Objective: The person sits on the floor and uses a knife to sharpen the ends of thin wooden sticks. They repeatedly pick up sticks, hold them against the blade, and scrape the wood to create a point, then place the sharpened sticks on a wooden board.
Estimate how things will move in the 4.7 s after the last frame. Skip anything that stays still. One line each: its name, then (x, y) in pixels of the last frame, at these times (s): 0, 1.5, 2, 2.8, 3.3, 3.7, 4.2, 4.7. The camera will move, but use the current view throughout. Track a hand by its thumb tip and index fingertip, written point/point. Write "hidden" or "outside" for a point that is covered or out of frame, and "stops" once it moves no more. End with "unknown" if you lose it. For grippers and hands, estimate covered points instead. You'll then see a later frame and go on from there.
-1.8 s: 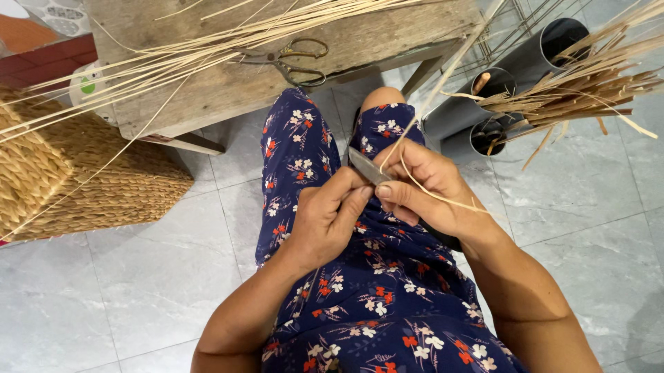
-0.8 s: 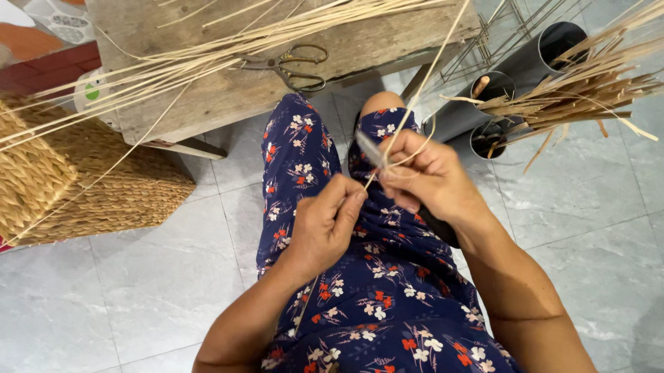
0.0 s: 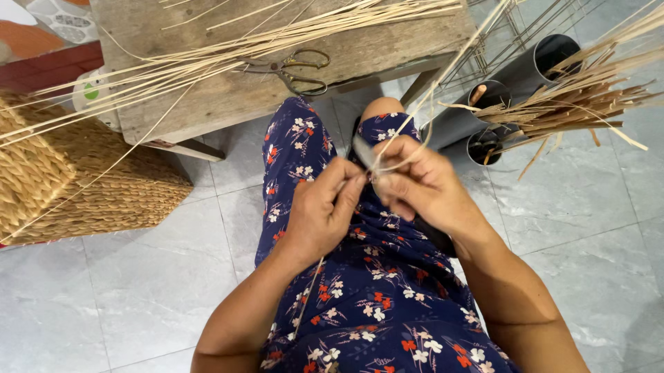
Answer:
black-handled knife: (400, 194) (419, 143) (461, 111) (419, 148) (461, 117) (394, 155) (389, 112) (359, 109)
thin wooden stick: (373, 168) (375, 144) (345, 147) (362, 129) (340, 168) (333, 157) (275, 55) outside
left hand: (361, 176)/(359, 178) (367, 154)/(365, 154) (337, 150)/(339, 155) (356, 138)/(356, 141) (334, 173)/(334, 177) (329, 161)/(333, 163) (201, 122)/(202, 118) outside
right hand: (383, 176)/(376, 163) (401, 110)/(397, 106) (456, 56)/(445, 44) (401, 120)/(387, 94) (457, 65)/(450, 51) (382, 130)/(362, 110) (402, 66)/(392, 54) (349, 77)/(344, 71)

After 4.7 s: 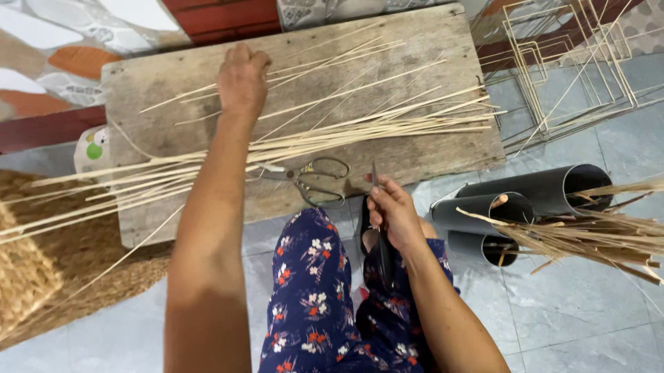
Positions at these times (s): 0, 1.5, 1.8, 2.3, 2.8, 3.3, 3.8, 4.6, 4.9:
black-handled knife: (381, 223) (376, 228) (376, 229) (378, 230) (378, 229) (378, 244) outside outside outside
thin wooden stick: (259, 77) (277, 79) stops
thin wooden stick: (342, 93) (342, 93) (342, 93) (337, 99) (325, 93) (243, 286) outside outside outside
left hand: (267, 65)/(267, 64) (271, 117)/(265, 108) (272, 120)/(267, 115) (261, 120)/(264, 114) (267, 118)/(270, 109) (250, 261)/(251, 229) outside outside outside
right hand: (374, 190)/(368, 179) (368, 192)/(358, 189) (367, 192)/(359, 188) (369, 192)/(359, 188) (371, 189)/(361, 186) (377, 203)/(366, 184) outside outside outside

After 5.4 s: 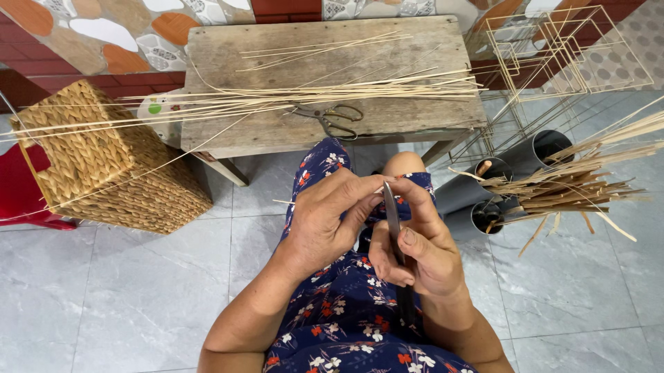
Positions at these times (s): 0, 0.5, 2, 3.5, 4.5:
black-handled knife: (398, 252) (399, 253) (406, 244) (479, 214) (384, 221)
thin wooden stick: (348, 197) (347, 196) (357, 191) (502, 132) (398, 159)
left hand: (379, 197)/(384, 176) (380, 198)/(384, 178) (379, 192)/(385, 170) (340, 169)/(341, 142) (362, 215)/(372, 234)
right hand: (411, 230)/(393, 179) (411, 233)/(393, 182) (416, 217)/(396, 169) (511, 188)/(513, 131) (395, 222)/(383, 177)

